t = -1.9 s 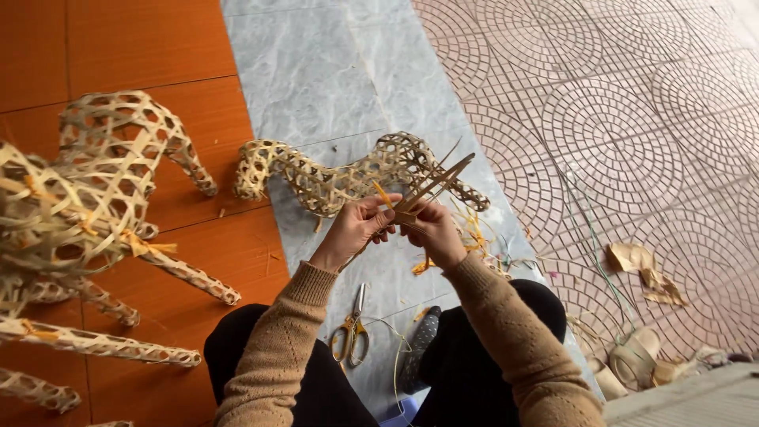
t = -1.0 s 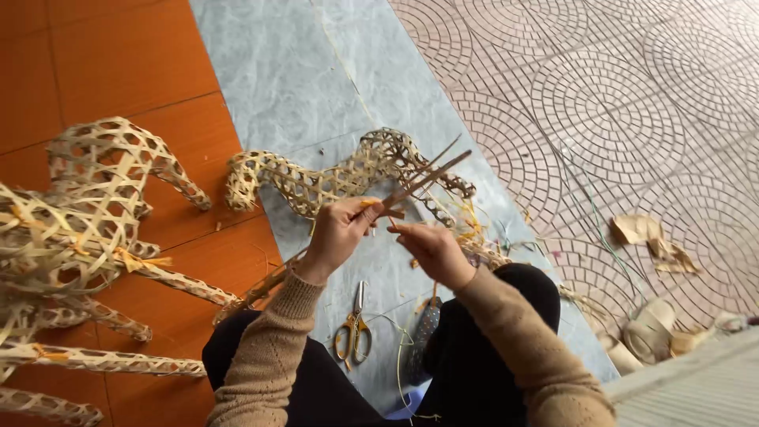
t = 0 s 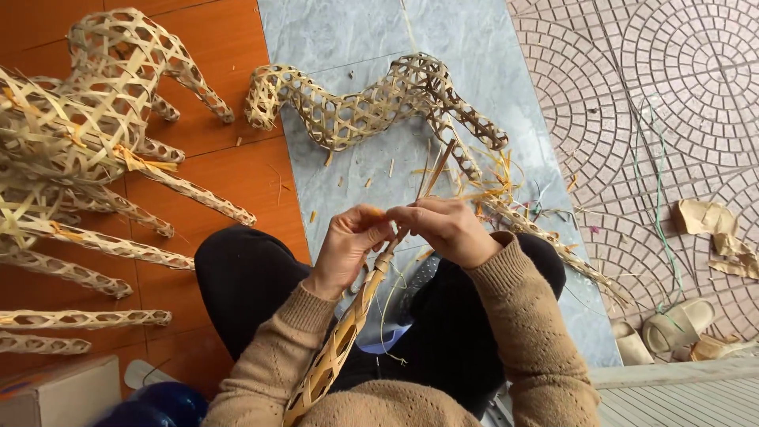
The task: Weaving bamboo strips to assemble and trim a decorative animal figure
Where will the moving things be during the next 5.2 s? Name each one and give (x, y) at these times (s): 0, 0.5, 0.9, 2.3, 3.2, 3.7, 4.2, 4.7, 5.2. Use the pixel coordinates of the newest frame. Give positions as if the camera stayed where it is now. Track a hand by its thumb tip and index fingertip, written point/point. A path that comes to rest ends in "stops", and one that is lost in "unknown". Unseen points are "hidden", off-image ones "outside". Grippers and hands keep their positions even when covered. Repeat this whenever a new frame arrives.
woven bamboo leg tube: (353, 318) (352, 313) (350, 303) (322, 301) (321, 306) (321, 311) (326, 309) (321, 309) (257, 279)
orange tying strip: (377, 213) (388, 216) (384, 213) (373, 205) (375, 192) (371, 200) (390, 207) (406, 198) (364, 163)
left hand: (394, 225)/(388, 216) (402, 229)/(393, 227) (386, 212)/(379, 215) (352, 216)/(348, 231) (367, 232)/(363, 225) (356, 214)/(361, 214) (353, 227)/(358, 217) (347, 231)/(339, 247) (298, 162)/(314, 166)
right hand: (404, 219)/(390, 219) (394, 216)/(379, 203) (391, 216)/(385, 215) (379, 207)/(387, 210) (356, 232)/(356, 230) (361, 222)/(360, 224) (362, 220)/(361, 224) (378, 214)/(376, 202) (438, 154)/(408, 178)

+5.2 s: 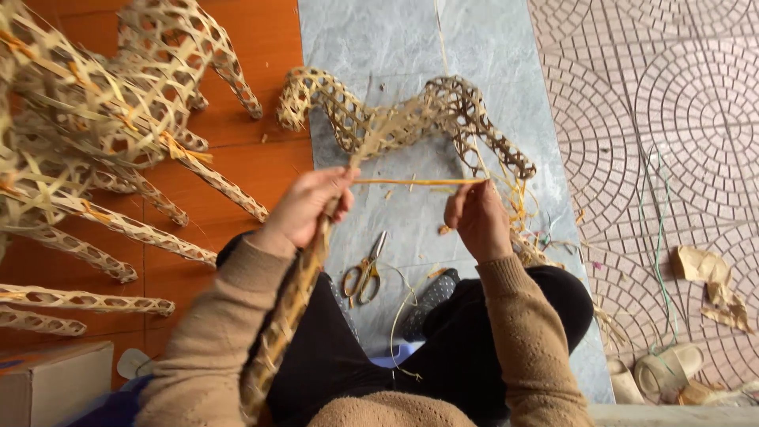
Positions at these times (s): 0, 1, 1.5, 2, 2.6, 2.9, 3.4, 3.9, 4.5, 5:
woven bamboo leg tube: (301, 285) (329, 174) (350, 189) (376, 224) (374, 218) (364, 218) (367, 225) (377, 217) (373, 212) (367, 224)
yellow-handled scissors: (368, 268) (384, 250) (383, 227) (404, 224) (411, 230) (399, 265) stops
orange tying strip: (415, 181) (337, 146) (364, 165) (395, 193) (396, 182) (387, 180) hidden hidden hidden hidden
left hand: (356, 174)/(366, 179) (338, 140)/(352, 131) (364, 161)/(383, 150) (398, 178)/(399, 192) (392, 172)/(398, 162) (377, 165)/(382, 159) (391, 180)/(394, 183) (403, 174)/(402, 143) (399, 171)/(410, 154) (386, 158)/(393, 159)
right hand: (485, 181)/(453, 200) (375, 256)/(388, 244) (398, 234)/(369, 231) (431, 221)/(383, 224) (414, 221)/(399, 232) (393, 260)/(402, 256) (431, 148)/(393, 128) (410, 157)/(400, 153) (387, 161)/(377, 172) (376, 178)/(363, 170)

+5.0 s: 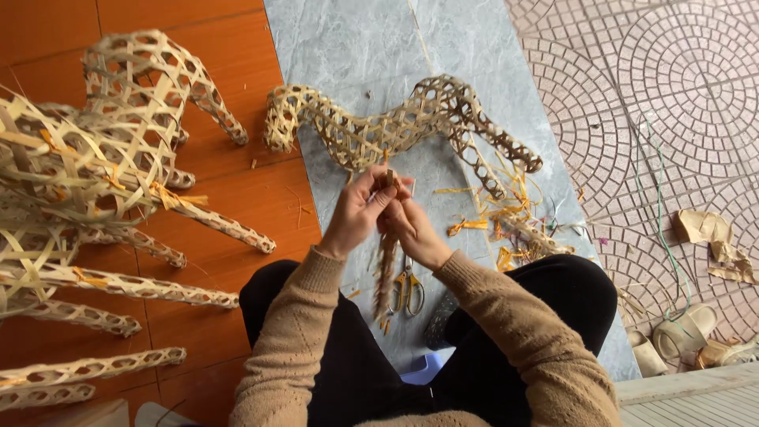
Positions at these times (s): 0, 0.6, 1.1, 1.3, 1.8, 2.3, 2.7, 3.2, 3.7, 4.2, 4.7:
woven bamboo leg tube: (387, 255) (460, 162) (469, 143) (473, 145) (457, 162) (404, 171) (400, 177) (415, 208) (401, 200) (397, 192) (395, 192)
woven bamboo horse body: (383, 136) (383, 136) (382, 116) (385, 117) (383, 49) (374, 79) (394, 104) (382, 120) (383, 129) (396, 132) (409, 147)
left hand: (399, 186)/(406, 184) (342, 171)/(332, 171) (342, 153)/(344, 161) (353, 158)/(358, 160) (355, 87)/(344, 76) (337, 170)/(305, 139) (357, 186)/(349, 168) (357, 196)/(366, 189) (355, 189)/(353, 189) (352, 193)/(353, 197) (361, 198)/(333, 164)
right hand: (387, 203)/(371, 195) (502, 134)/(480, 143) (524, 122)/(513, 123) (532, 123)/(521, 126) (482, 126)/(466, 136) (411, 179)/(412, 190) (398, 177)/(403, 185) (409, 209)/(416, 197) (399, 198)/(395, 192) (393, 188)/(392, 184) (398, 193)/(388, 196)

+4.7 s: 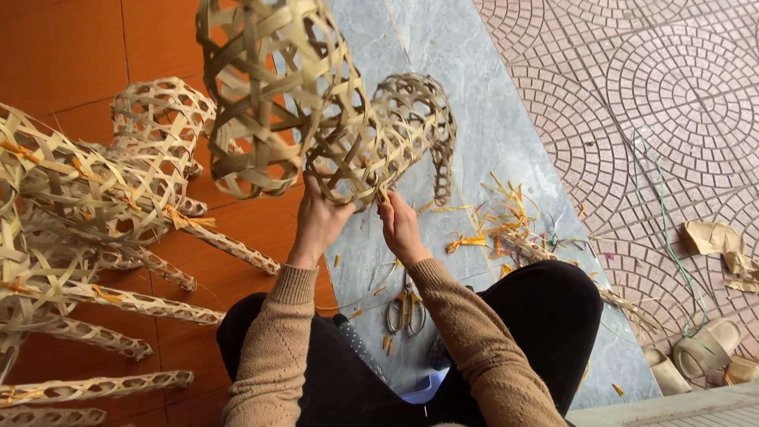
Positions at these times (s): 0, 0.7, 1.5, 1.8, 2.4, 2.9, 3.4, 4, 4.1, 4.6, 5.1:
woven bamboo leg tube: (384, 202) (375, 238) (295, 230) (308, 237) (393, 294) (379, 295) (379, 298) (381, 295) (378, 294) (397, 312) (398, 337)
woven bamboo horse body: (377, 148) (356, 176) (244, 147) (262, 140) (404, 198) (389, 208) (388, 210) (392, 202) (388, 196) (401, 209) (414, 225)
orange tying strip: (391, 216) (391, 216) (391, 216) (391, 216) (391, 216) (391, 216) (401, 247) (401, 246) (400, 247) (442, 200) (402, 248)
left hand: (351, 206)/(325, 177) (350, 215)/(342, 197) (259, 206)/(252, 208) (248, 207)/(226, 187) (361, 220)/(351, 222) (360, 237)/(348, 243) (364, 239)/(351, 248) (365, 228)/(351, 237) (362, 221)/(350, 230) (376, 227)/(367, 233) (377, 241)/(369, 254)
right hand: (387, 202)/(379, 206) (360, 221)/(369, 212) (268, 221)/(282, 202) (281, 236)/(296, 223) (365, 258)/(382, 255) (392, 276)/(387, 272) (397, 253)/(404, 258) (394, 253)/(400, 256) (395, 254)/(401, 255) (431, 210)/(431, 204) (402, 254)/(404, 252)

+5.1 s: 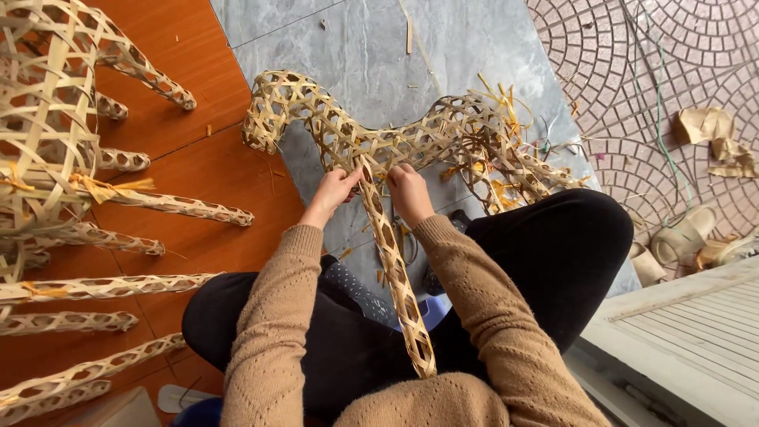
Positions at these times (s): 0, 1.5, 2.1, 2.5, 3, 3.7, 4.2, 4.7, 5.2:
woven bamboo leg tube: (393, 267) (381, 254) (371, 237) (376, 236) (375, 232) stops
orange tying strip: (387, 173) (375, 166) (369, 175) (372, 169) (359, 170) (373, 167) (363, 168) (366, 153) (368, 159)
left hand: (357, 169)/(351, 184) (343, 168)/(341, 172) (356, 148)/(358, 155) (373, 165)/(371, 163) (364, 166)/(361, 165) (359, 167)/(358, 168) (360, 162)/(360, 167) (355, 156)/(358, 157) (357, 162)/(359, 156)
right hand: (387, 182)/(390, 179) (370, 173)/(364, 168) (365, 180)/(357, 177) (366, 157)/(350, 145) (367, 166)/(369, 167) (365, 167)/(370, 171) (375, 165)/(379, 170) (357, 160)/(355, 159) (354, 160)/(358, 161)

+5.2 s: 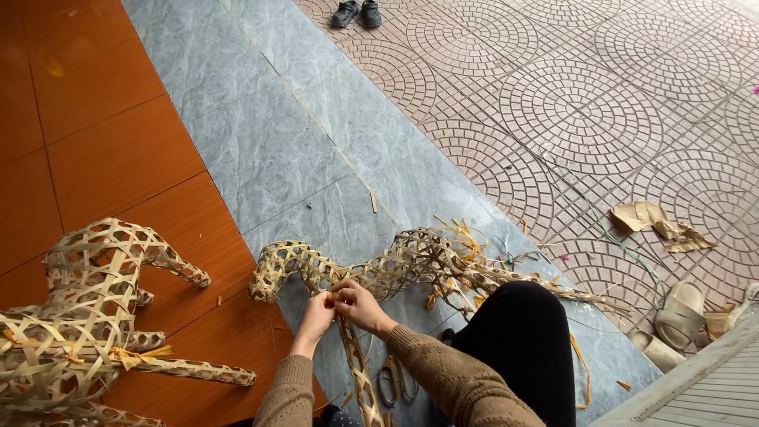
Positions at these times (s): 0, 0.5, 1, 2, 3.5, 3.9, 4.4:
woven bamboo leg tube: (359, 370) (357, 369) (357, 371) (372, 395) (360, 388) (354, 390) (348, 355)
left hand: (342, 305)/(343, 300) (342, 301)/(338, 300) (336, 310)/(338, 303) (338, 313)/(337, 316) (335, 323)/(331, 327) (332, 324)/(326, 335) (329, 320)/(323, 328)
right hand: (335, 303)/(338, 303) (342, 297)/(340, 298) (341, 303)/(336, 304) (357, 296)/(359, 293) (496, 272)/(491, 267) (499, 282)/(501, 280) (482, 235)/(478, 223)

